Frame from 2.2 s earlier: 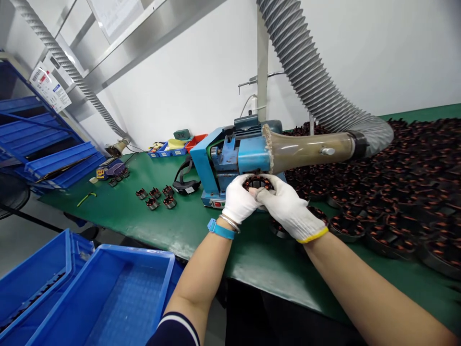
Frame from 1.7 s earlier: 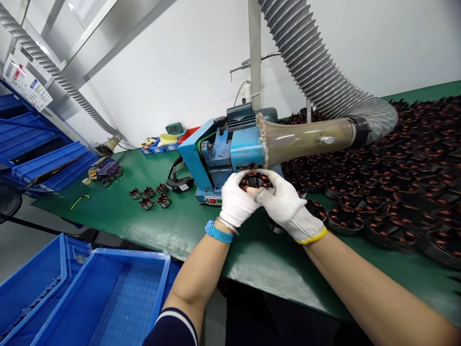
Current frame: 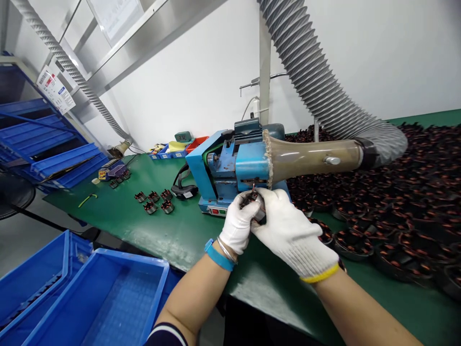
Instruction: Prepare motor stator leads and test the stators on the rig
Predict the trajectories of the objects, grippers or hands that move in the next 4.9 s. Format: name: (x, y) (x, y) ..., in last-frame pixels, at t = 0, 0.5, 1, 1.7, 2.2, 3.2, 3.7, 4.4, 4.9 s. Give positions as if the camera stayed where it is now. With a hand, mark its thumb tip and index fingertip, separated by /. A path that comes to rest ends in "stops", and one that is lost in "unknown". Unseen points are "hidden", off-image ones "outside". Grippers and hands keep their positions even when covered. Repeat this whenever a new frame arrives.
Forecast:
copper-wound motor stator: (254, 206) (257, 219) (251, 211) (254, 213) (250, 197) (256, 213) (253, 217) (256, 203) (253, 198)
left hand: (263, 201)/(257, 194) (272, 223)/(258, 200) (266, 226)/(250, 193) (280, 226)/(250, 200) (273, 209)/(249, 186) (283, 228)/(255, 194) (276, 228)/(250, 199) (264, 213)/(250, 189) (261, 208)/(251, 189)
right hand: (252, 212)/(257, 192) (255, 223)/(258, 200) unknown

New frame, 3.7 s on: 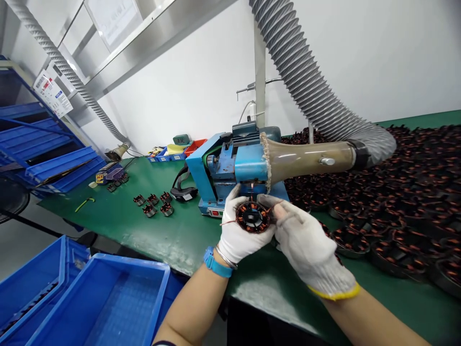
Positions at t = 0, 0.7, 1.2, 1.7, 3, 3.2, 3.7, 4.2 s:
copper-wound motor stator: (253, 217) (256, 204) (253, 200) (252, 218) (250, 196) (251, 199) (250, 197) (233, 216)
left hand: (276, 228)/(249, 200) (264, 214)/(250, 190) (261, 209)/(250, 190) (275, 234)/(246, 202) (264, 203)/(245, 189) (262, 204)/(246, 190) (263, 205)/(246, 190) (221, 208)/(232, 208)
right hand: (267, 205)/(260, 201) (245, 207)/(252, 187) (244, 201)/(248, 187) (256, 227)/(245, 201) (255, 191)/(248, 187) (254, 194)/(249, 187) (254, 195)/(250, 187) (256, 242)/(247, 205)

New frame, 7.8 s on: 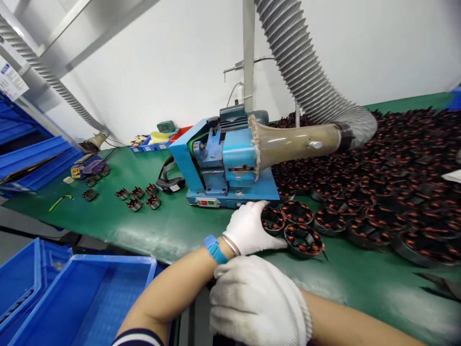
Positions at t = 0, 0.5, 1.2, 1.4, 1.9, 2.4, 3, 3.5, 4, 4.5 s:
copper-wound motor stator: hidden (241, 239) (243, 224) (238, 200) (244, 180) (245, 184) (246, 202) (240, 199) (247, 189) (253, 217)
right hand: outside/(210, 326) (253, 255)/(258, 250) (230, 233)/(239, 206) (228, 208)/(234, 188) (232, 185)/(236, 176) (235, 187)/(239, 174) (235, 214)/(245, 186) (242, 208)/(240, 182) (247, 201)/(248, 176) (271, 197)/(264, 191)

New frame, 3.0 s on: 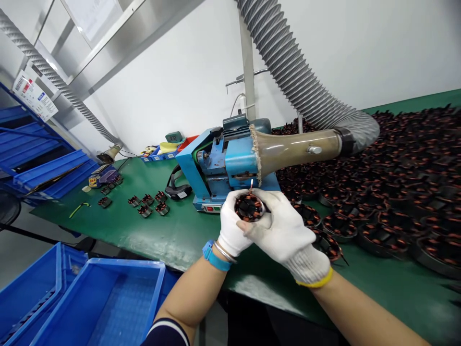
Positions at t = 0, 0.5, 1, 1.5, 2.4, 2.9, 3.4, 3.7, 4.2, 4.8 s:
copper-wound motor stator: (249, 208) (244, 205) (251, 195) (256, 222) (268, 226) (269, 224) (271, 226) (274, 227) (251, 204) (253, 197)
left hand: (265, 213)/(249, 196) (249, 194)/(244, 194) (260, 192)/(250, 187) (252, 222)/(265, 210) (288, 237)/(273, 218) (285, 230)/(271, 215) (285, 230)/(272, 213) (284, 234)/(273, 216) (261, 211)/(249, 195) (256, 206)/(248, 192)
right hand: (239, 219)/(249, 192) (246, 214)/(244, 189) (251, 207)/(251, 182) (272, 202)/(267, 196) (273, 206)/(277, 205) (271, 209)/(275, 202) (273, 210)/(279, 204) (271, 211)/(280, 206) (241, 206)/(245, 190) (240, 199)/(246, 187)

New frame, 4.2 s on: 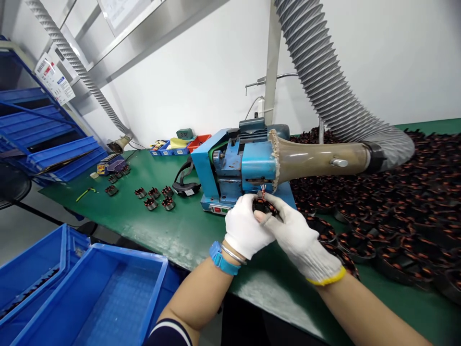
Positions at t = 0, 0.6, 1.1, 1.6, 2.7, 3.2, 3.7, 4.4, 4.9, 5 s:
copper-wound motor stator: (264, 209) (267, 202) (277, 227) (264, 218) (256, 202) (261, 195) (266, 216) (265, 215) (257, 198) (257, 195)
left hand: (273, 217)/(262, 200) (268, 211)/(262, 196) (290, 252)/(275, 202) (290, 235)/(263, 198) (264, 213)/(251, 192) unknown
right hand: (254, 210)/(257, 194) (253, 202)/(259, 191) (278, 224)/(274, 206) (297, 226)/(272, 211) (245, 210)/(248, 189) (248, 199)/(252, 185) (248, 222)/(265, 195) (263, 222)/(271, 196) (253, 199)/(255, 185) (253, 195)/(256, 184)

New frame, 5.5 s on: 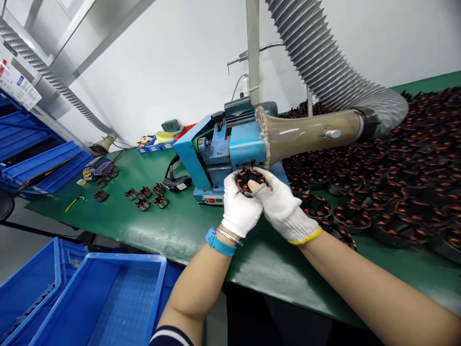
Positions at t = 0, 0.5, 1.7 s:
copper-wound motor stator: (250, 182) (256, 207) (253, 192)
left hand: (262, 190)/(243, 174) (283, 215)/(249, 186) (260, 200)/(242, 178)
right hand: (243, 181)/(246, 169) (267, 208)/(253, 187) (244, 194)/(246, 177)

